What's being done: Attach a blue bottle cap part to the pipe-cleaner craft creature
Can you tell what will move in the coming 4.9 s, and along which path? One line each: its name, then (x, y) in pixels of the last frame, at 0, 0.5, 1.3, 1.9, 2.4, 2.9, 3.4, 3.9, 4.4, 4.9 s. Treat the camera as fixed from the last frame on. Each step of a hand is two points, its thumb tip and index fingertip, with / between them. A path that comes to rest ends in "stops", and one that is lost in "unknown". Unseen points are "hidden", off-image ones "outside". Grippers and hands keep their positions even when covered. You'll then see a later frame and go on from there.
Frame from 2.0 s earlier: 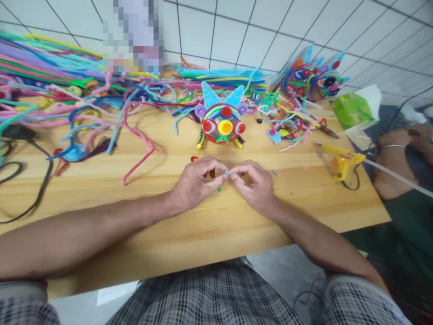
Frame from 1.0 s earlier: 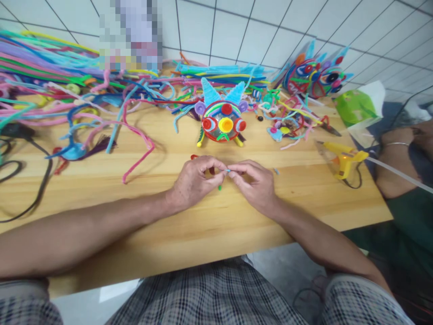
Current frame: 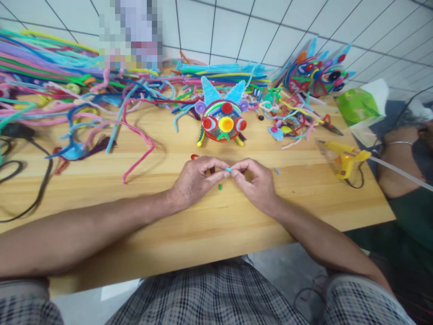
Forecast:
left hand: (233, 171)/(229, 170) (230, 171)/(229, 171) (227, 173)/(228, 173) (232, 172)/(230, 174) (225, 172)/(229, 175) (225, 174)/(228, 179) stops

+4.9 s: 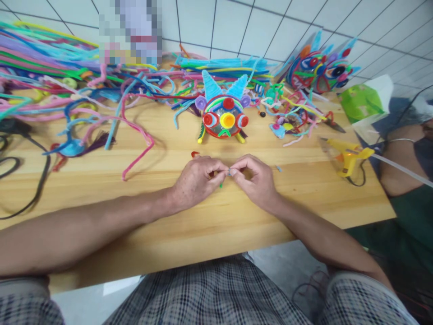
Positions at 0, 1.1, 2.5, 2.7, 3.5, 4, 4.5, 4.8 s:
left hand: (226, 171)/(227, 177) (228, 171)/(227, 173) (229, 167)/(225, 171) (229, 164)/(228, 169) (227, 161)/(229, 166) (221, 161)/(221, 163) (224, 177)/(227, 177) (225, 179)/(228, 173)
right hand: (232, 169)/(233, 174) (234, 167)/(235, 171) (232, 169)/(228, 165) (232, 167)/(230, 163) (233, 166)/(233, 161) (234, 162)/(233, 160) (232, 171)/(233, 170) (233, 171)/(230, 171)

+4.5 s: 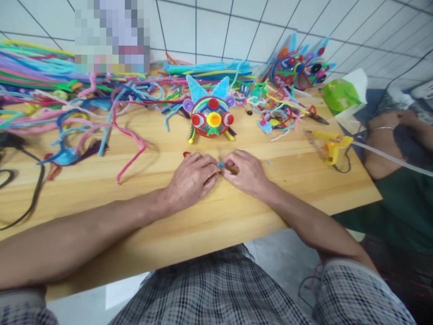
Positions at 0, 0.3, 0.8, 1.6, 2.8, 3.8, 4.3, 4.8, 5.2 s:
red disc with dark tassel: hidden hidden hidden hidden hidden hidden (13, 72) outside outside
left hand: (216, 173)/(220, 173) (218, 175)/(220, 170) (218, 175)/(219, 167) (218, 174)/(212, 172) (203, 146)/(210, 150) (46, 104)/(57, 103) (19, 77)/(20, 84) outside outside
right hand: (225, 168)/(225, 167) (225, 167)/(222, 168) (230, 156)/(231, 161) (242, 155)/(244, 161) (245, 147)/(247, 149) (241, 149)/(243, 151) stops

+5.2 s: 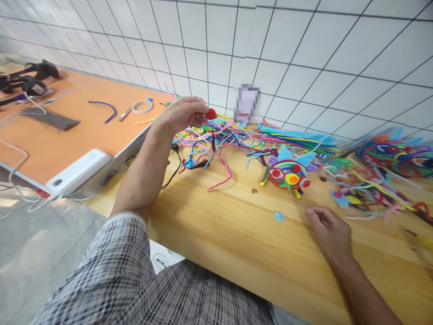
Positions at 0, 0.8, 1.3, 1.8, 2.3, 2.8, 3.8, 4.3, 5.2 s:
dark blue cap-shaped piece: hidden hidden hidden hidden hidden hidden (230, 145) (283, 211) (287, 220)
red disc with dark tassel: (211, 114) (194, 131) (188, 137) stops
left hand: (210, 111)/(205, 112) (197, 134)/(197, 134) (200, 125)/(197, 123) (190, 130)/(190, 127) (176, 125)/(174, 123) (192, 125)/(187, 124) (229, 154)/(230, 150) (283, 216)/(278, 213) (289, 226)/(281, 224)
right hand: (308, 210)/(307, 212) (306, 210)/(307, 212) (306, 210)/(306, 213) (306, 209)/(306, 212) (306, 210)/(307, 212) (306, 209)/(307, 212) (306, 216)/(304, 217) (291, 215)/(288, 218) (295, 210)/(293, 215)

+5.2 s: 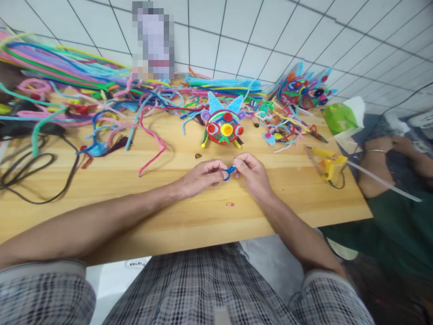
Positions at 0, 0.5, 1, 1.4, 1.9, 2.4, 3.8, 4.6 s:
dark blue cap-shaped piece: (229, 172) (229, 170) (229, 166) (226, 165) (222, 161) (223, 160) (227, 169) (223, 185)
small pink ring: (230, 204) (230, 204) (230, 204) (230, 204) (230, 204) hidden (231, 168) hidden
left hand: (230, 176)/(225, 178) (228, 180)/(226, 176) (230, 169)/(225, 177) (225, 160)/(221, 164) (222, 161)/(218, 165) (224, 161)/(219, 165) (228, 172)/(222, 172) (233, 178)/(225, 180)
right hand: (233, 159)/(235, 165) (236, 159)/(236, 163) (232, 166)/(231, 163) (230, 163)/(232, 169) (226, 173)/(225, 170) (230, 204)/(233, 206) (228, 170)/(230, 163) (227, 179)/(232, 182)

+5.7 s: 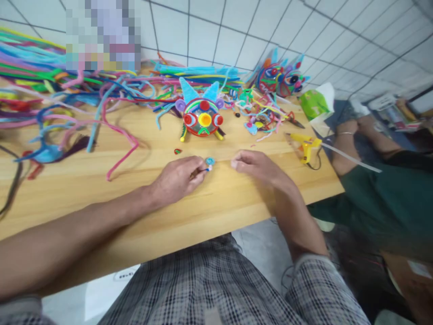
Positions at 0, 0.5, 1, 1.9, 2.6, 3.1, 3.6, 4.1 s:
dark blue cap-shaped piece: (206, 169) (205, 180) (203, 177) (202, 168) (207, 171) stops
yellow hot glue gun: (308, 144) (306, 144) (287, 153) (226, 183) (223, 187) (221, 189) stops
small pink ring: (210, 168) (212, 178) (210, 174) (208, 166) hidden hidden hidden hidden
left hand: (204, 173)/(204, 176) (203, 184)/(211, 178) (202, 180)/(202, 177) (201, 170)/(201, 168) stops
right hand: (235, 164)/(237, 168) (301, 151)/(309, 151) unknown

